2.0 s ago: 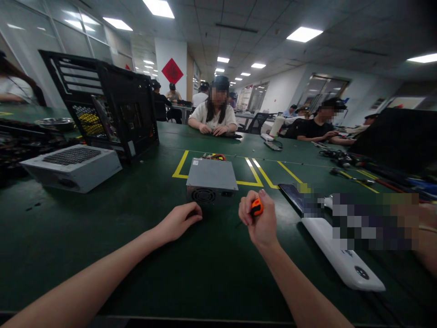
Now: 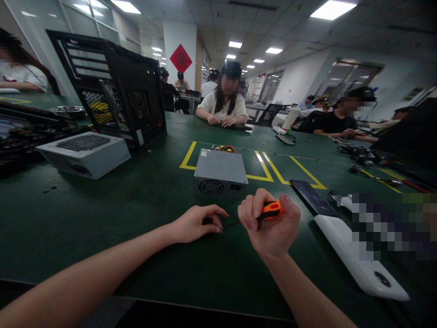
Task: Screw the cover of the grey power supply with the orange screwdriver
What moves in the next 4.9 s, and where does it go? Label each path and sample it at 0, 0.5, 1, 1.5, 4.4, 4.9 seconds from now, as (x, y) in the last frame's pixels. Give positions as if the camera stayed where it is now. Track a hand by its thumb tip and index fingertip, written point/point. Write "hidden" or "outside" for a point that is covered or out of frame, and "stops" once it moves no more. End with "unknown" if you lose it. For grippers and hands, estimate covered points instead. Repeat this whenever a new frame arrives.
orange and black screwdriver: (261, 213) (251, 203) (240, 196) (226, 213) (255, 233) (255, 233)
left hand: (220, 231)/(228, 218) (211, 210)/(214, 202) (201, 196)/(205, 196) (196, 184)/(197, 187) unknown
right hand: (284, 191)/(263, 217) (282, 186)/(259, 197) (264, 183)/(251, 189) (224, 212)/(228, 211) (290, 294)/(282, 267) unknown

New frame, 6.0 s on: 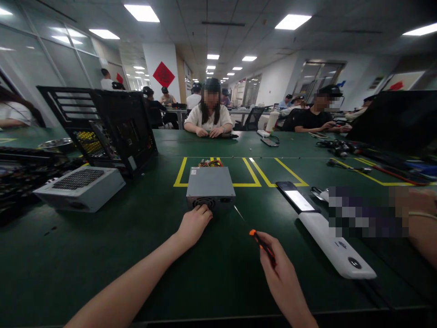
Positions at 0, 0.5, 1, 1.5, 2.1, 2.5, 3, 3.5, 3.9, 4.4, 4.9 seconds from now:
orange and black screwdriver: (257, 239) (253, 244) (229, 255) (230, 255) (229, 268) (220, 268) (218, 263) (218, 261) (218, 256) (224, 244) (224, 240)
small silver screw: hidden hidden (209, 217) (211, 217) (211, 228) (210, 222) (209, 217) (211, 217) (212, 212) (219, 204) (219, 203)
left hand: (210, 217)/(211, 218) (213, 218)/(216, 219) (209, 214)/(210, 211) (209, 216)/(210, 215) (212, 225)/(210, 228) (212, 217)/(210, 223) (210, 214)/(209, 219) (211, 213)/(212, 218) (208, 208)/(216, 212) (204, 205)/(213, 210) (205, 205)/(213, 210)
right hand: (263, 249)/(257, 235) (258, 252)/(256, 242) (240, 266)/(236, 256) (240, 267)/(236, 255) (231, 276)/(230, 265) (220, 267)/(218, 265) (220, 259)/(214, 259) (221, 255)/(215, 256) (220, 248)/(216, 251) (224, 237)/(222, 236) (224, 234)/(220, 233)

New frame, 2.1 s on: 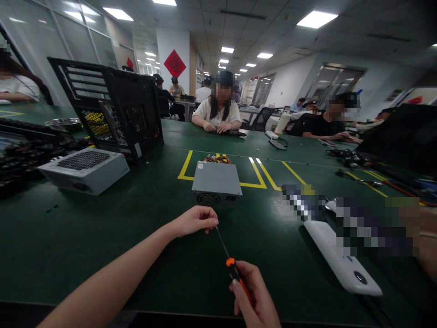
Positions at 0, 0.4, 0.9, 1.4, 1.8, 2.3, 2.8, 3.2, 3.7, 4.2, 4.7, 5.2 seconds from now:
orange and black screwdriver: (233, 268) (224, 267) (222, 261) (222, 260) (223, 255) (228, 242) (228, 238) (231, 237) (245, 221) (240, 214) (236, 220) (239, 221)
small silver screw: (216, 225) (216, 219) (215, 213) (217, 213) (218, 208) (226, 201) (226, 200) (225, 198) (223, 200) hidden hidden hidden
left hand: (218, 222)/(216, 224) (219, 214)/(215, 219) (216, 211)/(215, 216) (217, 210)/(217, 214) (215, 204)/(221, 209) (211, 201)/(219, 207) (211, 200)/(219, 207) (212, 201)/(219, 207) (215, 212)/(218, 210) (213, 213)/(221, 208) stops
right hand: (235, 276)/(233, 264) (225, 266)/(221, 263) (226, 258)/(218, 257) (226, 254)/(219, 254) (227, 247)/(220, 249) (229, 235)/(226, 234) (229, 232)/(225, 230) (232, 234)/(234, 229) (249, 223)/(253, 219) (242, 219)/(243, 215) (239, 233)/(232, 232) (241, 234)/(239, 233)

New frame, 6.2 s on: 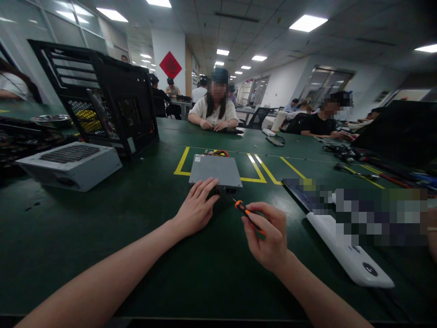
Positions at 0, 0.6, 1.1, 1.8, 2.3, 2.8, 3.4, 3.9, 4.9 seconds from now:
orange and black screwdriver: (244, 210) (240, 209) (243, 209) (243, 209) (241, 210) (240, 212) (242, 208) (242, 210) (289, 208)
right hand: (247, 220)/(246, 218) (243, 223)/(240, 222) (244, 223)/(239, 221) (246, 221)/(246, 217) (244, 222)/(239, 221) (242, 225)/(237, 226) (245, 221)/(241, 217) (244, 223)/(239, 220) (281, 212)/(315, 209)

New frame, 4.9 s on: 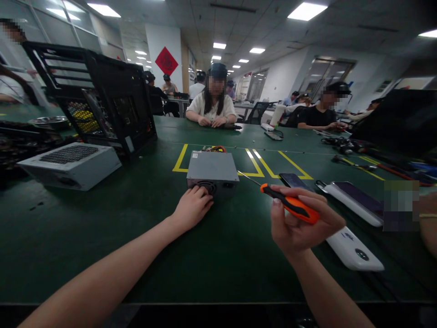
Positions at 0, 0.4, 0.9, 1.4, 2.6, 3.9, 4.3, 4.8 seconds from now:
orange and black screwdriver: (280, 198) (277, 197) (291, 245) (269, 270) (251, 256) (230, 252) stops
small silver screw: hidden hidden (217, 194) (220, 207) (217, 202) stops
left hand: (211, 202)/(212, 199) (212, 203)/(213, 204) (216, 196)/(218, 199) (220, 202)/(221, 206) (216, 199)/(217, 200) stops
right hand: (274, 202)/(302, 197) (272, 203)/(296, 197) (283, 245)/(321, 249) (271, 274)/(320, 306) (251, 269)/(264, 274) (236, 257)/(230, 249) (231, 258)/(231, 249) (234, 254)/(230, 251)

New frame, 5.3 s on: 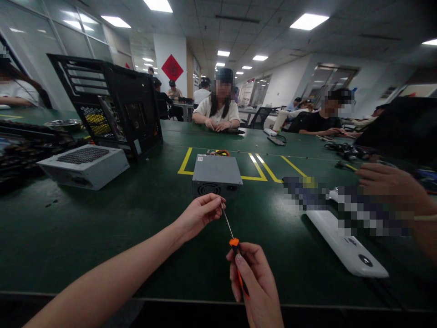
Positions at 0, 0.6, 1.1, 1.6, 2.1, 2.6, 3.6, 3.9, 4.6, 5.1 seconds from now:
orange and black screwdriver: (236, 250) (253, 237) (249, 228) (248, 228) (248, 227) (261, 218) (258, 206) (257, 208) (256, 214) (267, 222)
small silver screw: (222, 203) (242, 194) (238, 193) (239, 191) (239, 190) (242, 193) hidden hidden hidden hidden
left hand: (221, 200)/(224, 202) (221, 200)/(226, 199) (223, 202)/(227, 200) (223, 203)/(227, 200) (223, 203)/(227, 200) (224, 204)/(227, 201) (213, 199)/(220, 194) (213, 199)/(221, 194) (214, 200)/(222, 195) (235, 218)/(242, 220)
right hand: (239, 253)/(235, 251) (256, 232)/(253, 232) (250, 224)/(250, 224) (250, 223)/(250, 223) (249, 222)/(249, 222) (257, 223)/(264, 211) (257, 217)/(255, 214) (257, 220)/(255, 217) (260, 217)/(258, 215) (267, 221)/(283, 214)

